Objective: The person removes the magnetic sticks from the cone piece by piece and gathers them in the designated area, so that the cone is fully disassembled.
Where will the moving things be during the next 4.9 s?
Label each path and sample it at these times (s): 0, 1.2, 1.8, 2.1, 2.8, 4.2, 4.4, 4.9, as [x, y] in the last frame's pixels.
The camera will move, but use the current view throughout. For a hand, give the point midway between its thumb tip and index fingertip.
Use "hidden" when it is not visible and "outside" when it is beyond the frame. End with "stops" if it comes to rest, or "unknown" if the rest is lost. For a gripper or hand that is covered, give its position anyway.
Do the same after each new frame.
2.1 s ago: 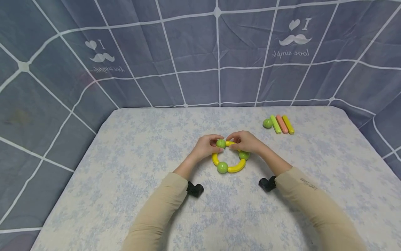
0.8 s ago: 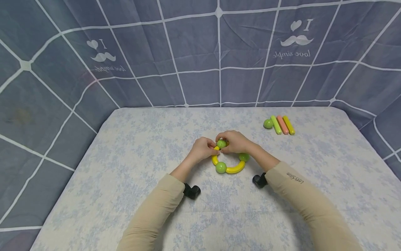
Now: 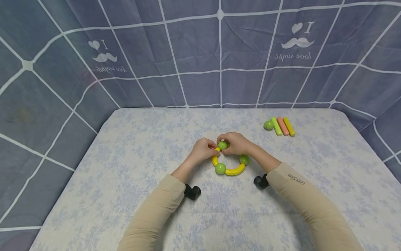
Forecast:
green magnetic ball: [223, 145] [240, 145] [252, 152] stops
green magnetic ball: [244, 160] [242, 168] [236, 167] [235, 167] [235, 169] [236, 173] stops
green magnetic ball: [221, 169] [214, 165] [209, 165] stops
curved yellow magnetic stick: hidden [248, 157] [250, 164] stops
curved yellow magnetic stick: [236, 171] [228, 175] [222, 174] [221, 174] [221, 176] [224, 176] stops
curved yellow magnetic stick: [215, 158] [206, 156] [199, 158] [196, 159] stops
left hand: [218, 153] [207, 149] [200, 152] [196, 153] [195, 153] [243, 162] [248, 166] [249, 167]
right hand: [218, 149] [237, 145] [250, 150] [252, 153] [249, 154] stops

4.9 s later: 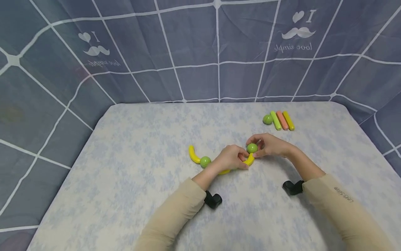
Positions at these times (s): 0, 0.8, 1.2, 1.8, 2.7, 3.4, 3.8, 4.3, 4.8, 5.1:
green magnetic ball: [252, 148] [252, 148] [253, 149] [254, 148] [265, 138] [271, 130] [271, 129] [272, 131] stops
left hand: [248, 163] [248, 162] [248, 162] [248, 162] [248, 163] [247, 164] [247, 163] [246, 162] [236, 163] [234, 164]
right hand: [248, 151] [249, 151] [249, 151] [249, 151] [262, 137] [268, 129] [268, 129] [270, 129] [247, 152] [243, 164]

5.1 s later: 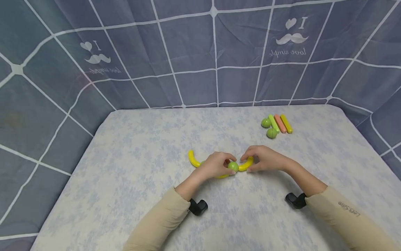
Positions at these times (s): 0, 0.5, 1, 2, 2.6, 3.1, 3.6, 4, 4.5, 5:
curved yellow magnetic stick: [246, 165] [245, 166] [246, 166] [252, 150] [250, 136] [248, 129] stops
right hand: [242, 166] [238, 170] [238, 170] [243, 145] [243, 129] [243, 123] [244, 122] [244, 122] [245, 123] [239, 134]

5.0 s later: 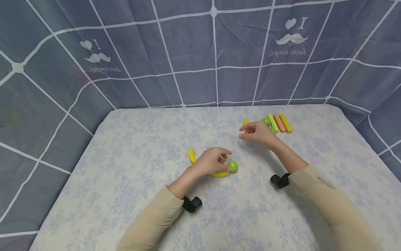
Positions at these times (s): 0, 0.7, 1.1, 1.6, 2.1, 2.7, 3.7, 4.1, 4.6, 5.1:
green magnetic ball: [232, 167] [232, 167] [232, 165] [232, 165] [234, 165] [236, 163] [269, 146] [275, 144] stops
left hand: [229, 162] [218, 172] [218, 175] [218, 175] [219, 174] [221, 174] stops
right hand: [238, 134] [232, 158] [227, 167] [227, 169] [228, 169] [231, 165] [264, 146] [270, 144] stops

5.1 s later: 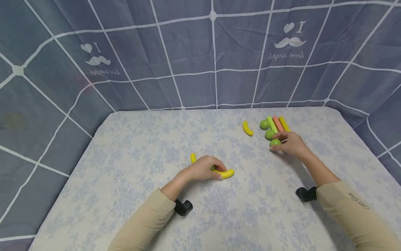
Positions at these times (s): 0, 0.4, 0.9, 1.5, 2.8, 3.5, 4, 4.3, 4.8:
curved yellow magnetic stick: [225, 174] [223, 175] [223, 175] [223, 175] [220, 171] [227, 172] [240, 156] [241, 141] [241, 138]
left hand: [223, 176] [220, 174] [207, 167] [207, 167] [211, 171] stops
right hand: [269, 143] [272, 142] [276, 138] [237, 156] [217, 174] [223, 174] [232, 152] [236, 136] [238, 132]

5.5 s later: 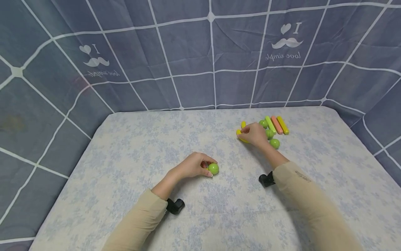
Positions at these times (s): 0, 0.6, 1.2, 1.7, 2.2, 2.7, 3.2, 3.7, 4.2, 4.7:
green magnetic ball: [214, 169] [214, 169] [216, 168] [216, 168] [216, 167] [224, 167] [235, 185] [244, 185] [257, 171] [278, 155]
curved yellow magnetic stick: hidden hidden [207, 170] [202, 171] [204, 171] [210, 173] [219, 187] [220, 190] [221, 178] [226, 168]
left hand: [213, 171] [213, 170] [209, 166] [204, 174] [207, 175] [213, 177] [222, 193] [222, 195] [222, 182] [227, 171]
right hand: [239, 134] [242, 137] [240, 138] [214, 166] [210, 169] [219, 170] [230, 187] [241, 187] [253, 171] [274, 155]

